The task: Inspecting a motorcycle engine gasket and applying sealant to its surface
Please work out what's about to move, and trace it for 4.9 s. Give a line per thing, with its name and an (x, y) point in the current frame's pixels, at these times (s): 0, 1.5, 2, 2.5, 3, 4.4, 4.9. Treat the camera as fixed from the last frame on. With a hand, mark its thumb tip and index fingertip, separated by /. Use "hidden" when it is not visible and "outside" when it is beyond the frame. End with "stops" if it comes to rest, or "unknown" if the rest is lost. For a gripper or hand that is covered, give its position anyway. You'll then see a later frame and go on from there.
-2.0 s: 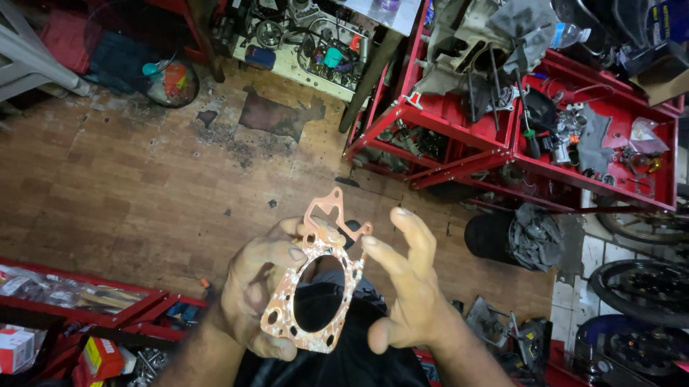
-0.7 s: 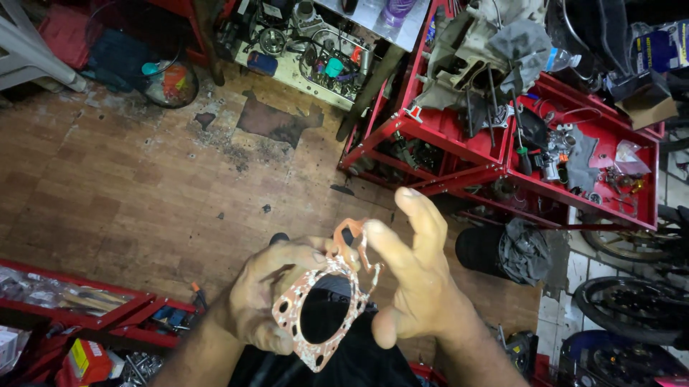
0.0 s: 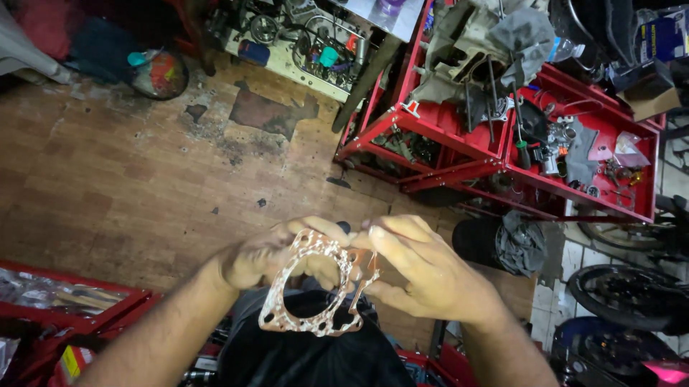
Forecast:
copper engine gasket: (319, 283) (320, 172) (315, 207) (345, 185) (331, 194) (333, 175) (325, 186)
red and white sealant tube: (411, 109) (416, 100) (414, 107) (417, 99) stops
left hand: (287, 254)/(343, 240) (298, 136)/(315, 144) (293, 173)/(306, 180) (327, 158)/(341, 161) (311, 166)/(325, 172) (320, 169)/(316, 154) (312, 181)/(307, 164)
right hand: (362, 284)/(370, 228) (402, 134)/(408, 116) (396, 135)/(410, 129) (404, 137)/(440, 112) (410, 131)/(434, 109) (419, 123)/(445, 106) (418, 132)/(453, 109)

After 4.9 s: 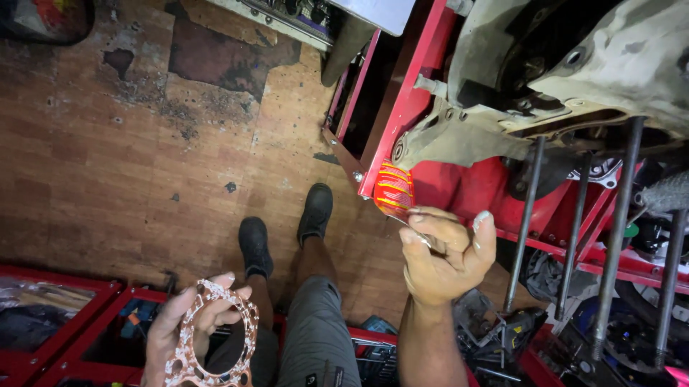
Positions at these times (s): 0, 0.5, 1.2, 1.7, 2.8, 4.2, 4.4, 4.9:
copper engine gasket: (215, 344) (210, 340) (203, 331) (199, 326) (190, 322) hidden outside hidden
red and white sealant tube: (396, 201) (402, 198) (403, 198) (398, 198) (397, 198) (370, 315) stops
left hand: (191, 339)/(188, 294) (181, 319)/(193, 293) (165, 304)/(192, 281) (159, 308)/(187, 281) (151, 303)/(177, 274) unknown
right hand: (407, 232)/(489, 222) (421, 215)/(502, 213) (421, 222)/(491, 214) (409, 228)/(464, 223) (414, 230)/(446, 224) outside outside outside

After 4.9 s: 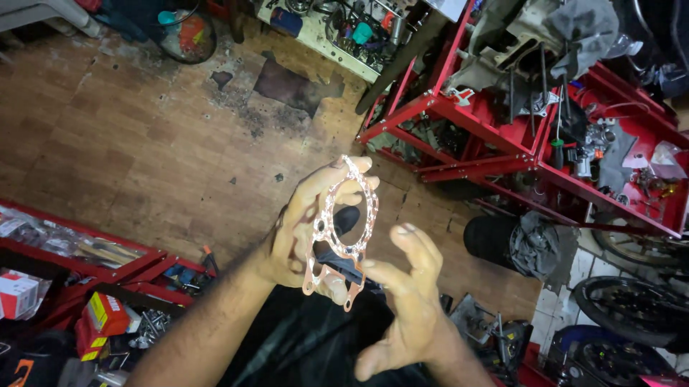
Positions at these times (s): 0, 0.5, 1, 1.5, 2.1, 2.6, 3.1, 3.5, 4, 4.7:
copper engine gasket: (341, 233) (353, 240) (349, 244) (342, 245) (330, 242) (335, 242) (337, 247) (343, 245) (347, 240) (348, 242)
left hand: (324, 299)/(342, 169) (345, 307)/(351, 176) (342, 310)/(346, 178) (333, 315)/(342, 181) (318, 301)/(327, 171) (319, 309)/(328, 175) (308, 289)/(325, 178) (333, 303)/(335, 194) (358, 292)/(343, 188) (360, 289)/(344, 188)
right hand: (363, 373)/(370, 264) (374, 383)/(374, 266) (368, 379)/(379, 272) (372, 369)/(379, 261) outside/(371, 275) outside/(364, 294) outside/(375, 305) outside/(342, 298) outside/(337, 308) outside/(350, 298)

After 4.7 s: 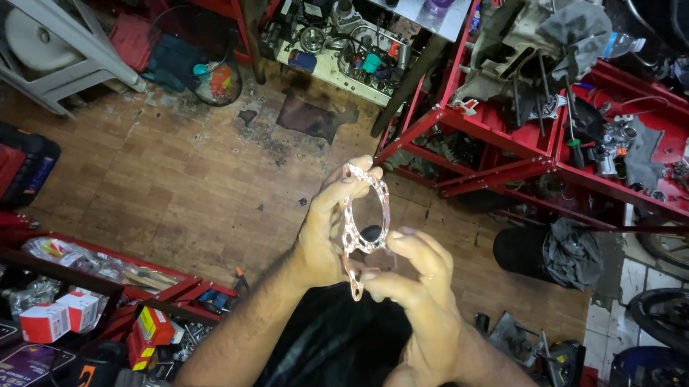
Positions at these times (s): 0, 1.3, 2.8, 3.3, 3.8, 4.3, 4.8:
copper engine gasket: (365, 231) (352, 247) (371, 281) (370, 276) (367, 281) (370, 282) (367, 273)
left hand: (379, 273)/(357, 184) (335, 306)/(341, 181) (339, 256)/(366, 212) (336, 292)/(364, 197) (335, 303)/(356, 197) (341, 309)/(363, 196) (343, 276)/(351, 193)
right hand: outside/(369, 280) (431, 351)/(410, 248) (419, 344)/(395, 216) (411, 340)/(387, 227) (417, 325)/(405, 207) (401, 360)/(387, 235) (444, 363)/(440, 249)

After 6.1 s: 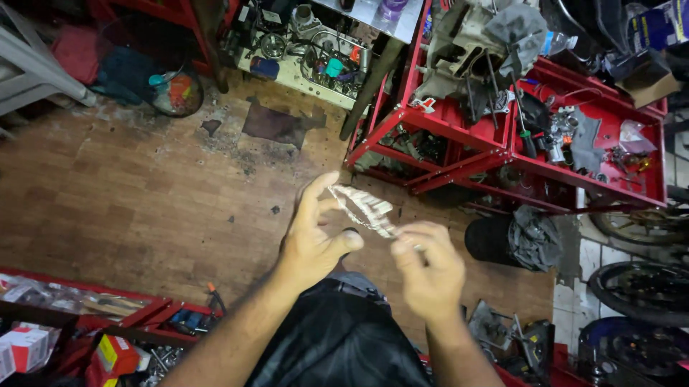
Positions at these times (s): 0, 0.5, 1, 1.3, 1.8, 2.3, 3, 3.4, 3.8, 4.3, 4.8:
copper engine gasket: (363, 211) (383, 213) (374, 201) (383, 207) (372, 193) (368, 179) (374, 177) (368, 169) (357, 168) (365, 173) (370, 183)
left hand: (360, 237)/(329, 176) (340, 216)/(336, 229) (330, 212)/(328, 235) (353, 221)/(345, 228) (369, 220)/(356, 230) (371, 217)/(364, 228) (366, 208)/(353, 228) (364, 204)/(359, 226) (354, 199)/(351, 220) (361, 209)/(350, 225) (361, 215)/(348, 233)
right hand: (398, 243)/(399, 244) (431, 219)/(426, 238) (409, 223)/(404, 217) (386, 231)/(396, 247) (381, 224)/(391, 234) (392, 216)/(391, 235) (378, 216)/(380, 225) (375, 210)/(372, 226) (363, 219)/(357, 210) (386, 211)/(388, 229) (389, 217)/(395, 217)

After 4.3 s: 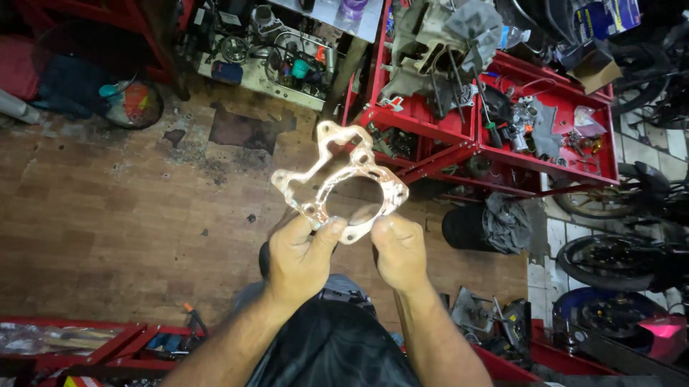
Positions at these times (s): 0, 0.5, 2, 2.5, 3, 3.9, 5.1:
copper engine gasket: (340, 183) (346, 193) (375, 187) (372, 192) (373, 189) (364, 190) (356, 190)
left hand: (338, 220)/(329, 236) (340, 227)/(327, 246) (344, 222)/(320, 244) (340, 224)/(311, 243) (347, 225)/(337, 234) (343, 222)/(319, 245) (331, 223)/(313, 244)
right hand: (364, 220)/(367, 237) (367, 225)/(374, 225) (362, 236)/(363, 241) (369, 239)/(380, 245) (376, 226)/(385, 242) (373, 211)/(374, 238) (374, 225)/(376, 238)

